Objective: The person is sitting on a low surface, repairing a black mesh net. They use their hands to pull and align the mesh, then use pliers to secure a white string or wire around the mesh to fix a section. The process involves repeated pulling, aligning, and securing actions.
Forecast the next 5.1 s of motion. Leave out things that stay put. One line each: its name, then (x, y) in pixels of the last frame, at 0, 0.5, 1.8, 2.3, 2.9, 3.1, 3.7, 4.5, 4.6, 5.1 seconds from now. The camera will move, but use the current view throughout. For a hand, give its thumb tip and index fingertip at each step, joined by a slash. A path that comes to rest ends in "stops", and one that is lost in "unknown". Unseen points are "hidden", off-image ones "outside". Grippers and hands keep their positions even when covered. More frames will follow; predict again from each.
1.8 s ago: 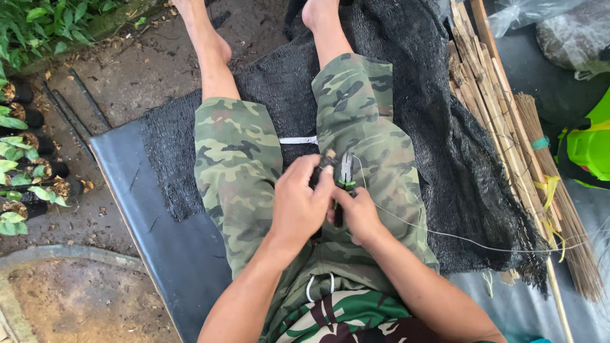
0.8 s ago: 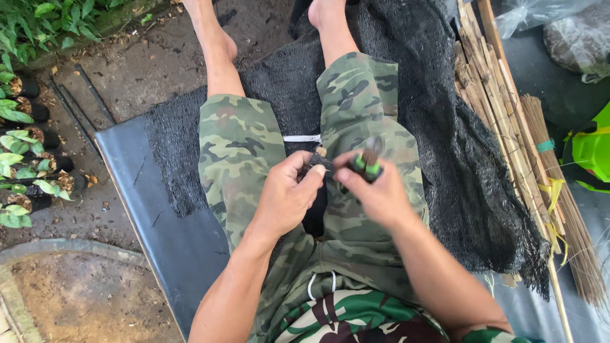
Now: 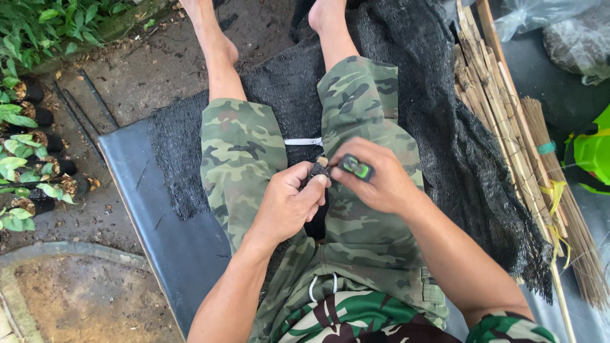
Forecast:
green and black pliers: (354, 168) (346, 174) (343, 193) (346, 207) (345, 183) (344, 183) (355, 198) (363, 177) stops
stick wrapped in black mesh: (317, 171) (315, 170) (310, 171) (306, 186) (308, 178) (305, 178) (312, 179) (318, 184) (318, 182) (323, 183)
left hand: (324, 176)/(329, 187) (320, 174)/(320, 188) (315, 174)/(313, 167) (315, 188)/(313, 183) (316, 179)/(312, 174) (315, 179)/(313, 176) (314, 186)/(323, 187) (318, 191)/(328, 183) (320, 189)/(330, 180) (322, 188)/(332, 190)
right hand: (334, 172)/(338, 162) (341, 172)/(349, 149) (331, 209)/(342, 209) (339, 233)/(342, 202) (365, 208)/(353, 176) (368, 208)/(353, 173) (359, 213)/(349, 184) (334, 192)/(338, 173) stops

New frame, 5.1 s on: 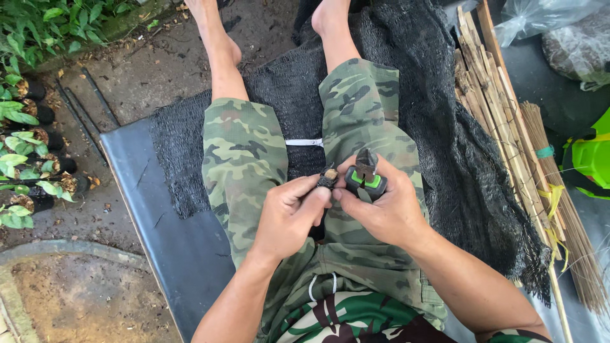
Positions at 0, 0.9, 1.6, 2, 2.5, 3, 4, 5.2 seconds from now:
green and black pliers: (365, 178) (350, 196) (352, 184) (354, 184) (378, 173) (382, 183) (365, 182) (352, 173)
stick wrapped in black mesh: (324, 183) (323, 181) (323, 176) (326, 177) (324, 184) (325, 187) (331, 176) (318, 167)
left hand: (323, 188)/(333, 190) (322, 184)/(329, 181) (318, 179)/(327, 178) (325, 178)/(329, 175) (320, 181)/(331, 182) (319, 182)/(330, 185) (331, 180)/(335, 174) (314, 169)/(322, 172)
right hand: (338, 193)/(343, 172) (338, 197)/(341, 170) (338, 189)/(341, 163) (335, 187)/(343, 161) (343, 195)/(349, 173) (344, 198)/(352, 181) (345, 188)/(353, 164) (351, 177)/(362, 143)

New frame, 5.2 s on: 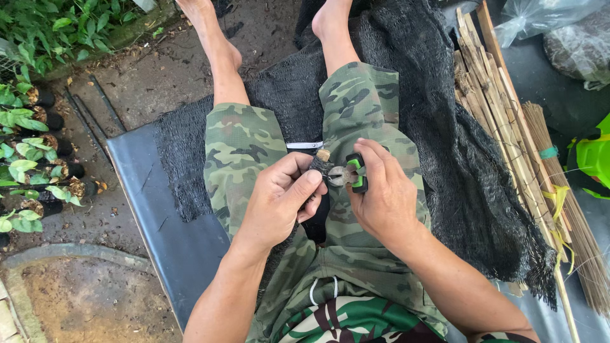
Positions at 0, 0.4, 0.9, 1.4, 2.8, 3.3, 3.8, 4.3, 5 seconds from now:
green and black pliers: (352, 174) (348, 173) (346, 179) (340, 195) (349, 201) (350, 202) (345, 205) (345, 203) (354, 206)
stick wrapped in black mesh: (317, 170) (316, 164) (315, 163) (307, 169) (308, 178) (312, 178) (309, 178) (311, 176) (314, 182)
left hand: (314, 171)/(322, 174) (314, 169)/(321, 169) (315, 169)/(321, 167) (310, 171)/(309, 168) (311, 185)/(315, 180) (313, 186)/(318, 180) (310, 183)/(315, 180) (311, 182)/(313, 177) (315, 187)/(315, 181)
right hand: (352, 179)/(361, 145) (345, 177)/(356, 148) (334, 182)/(346, 167) (333, 217)/(345, 187) (361, 209)/(345, 189) (353, 224)/(353, 182) (358, 215)/(344, 216) (347, 230)/(354, 192) (369, 230)/(353, 204)

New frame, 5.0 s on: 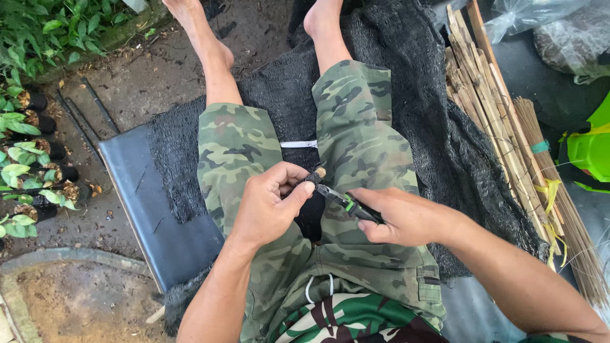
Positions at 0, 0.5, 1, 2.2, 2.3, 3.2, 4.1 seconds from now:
green and black pliers: (350, 205) (352, 197) (353, 206) (346, 213) (347, 218) (357, 196) (372, 194)
stick wrapped in black mesh: (310, 181) (314, 182) (318, 183) (316, 181) (318, 185) (314, 175) (271, 233)
left hand: (311, 186)/(311, 180) (314, 186)/(315, 181) (317, 189)/(319, 186) (317, 186)/(317, 184) (320, 189)/(319, 187) (321, 182)/(320, 154) (313, 176)/(335, 141)
right hand: (365, 228)/(349, 203) (348, 215)/(344, 202) (358, 240)/(361, 211) (354, 230)/(340, 231) (351, 237)/(340, 239) (353, 205)/(334, 203) (361, 212)/(373, 176)

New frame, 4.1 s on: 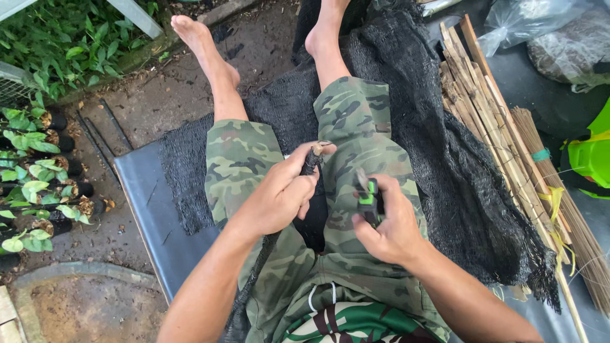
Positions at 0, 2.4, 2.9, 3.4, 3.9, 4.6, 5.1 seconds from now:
green and black pliers: (368, 198) (403, 196) (403, 196) (403, 196) (403, 196) (403, 196) hidden
stick wrapped in black mesh: (271, 238) (216, 149) (217, 152) (168, 153) (185, 179) (205, 199) (247, 207)
left hand: (309, 182)/(330, 149) outside (153, 115)/(170, 101) (114, 132)/(121, 123) (143, 164)/(148, 159) (160, 193)/(164, 189) (210, 223)/(218, 227)
right hand: (359, 217)/(369, 182) (265, 197)/(251, 197) (289, 201)/(277, 203) (357, 176)/(365, 169) (344, 207)/(340, 192) (340, 204)/(344, 193) (356, 188)/(350, 173)

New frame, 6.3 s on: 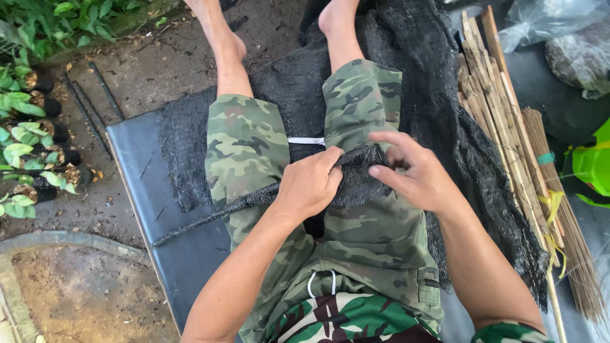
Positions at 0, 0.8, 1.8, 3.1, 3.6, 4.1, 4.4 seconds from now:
stick wrapped in black mesh: (272, 193) (260, 204) (272, 215) (242, 165) (243, 109) (355, 148) (381, 134)
left hand: (337, 168)/(339, 153) (349, 173)/(346, 158) (349, 175)/(341, 172) (342, 173)/(342, 156) (285, 139)/(295, 136) (345, 220)/(335, 239) (354, 230)/(336, 252)
right hand: (372, 172)/(371, 134) (372, 178)/(376, 170) (389, 162)/(397, 169) (349, 198)/(356, 183) (318, 191)/(324, 186) (406, 100)/(334, 109) (439, 92)/(383, 132)

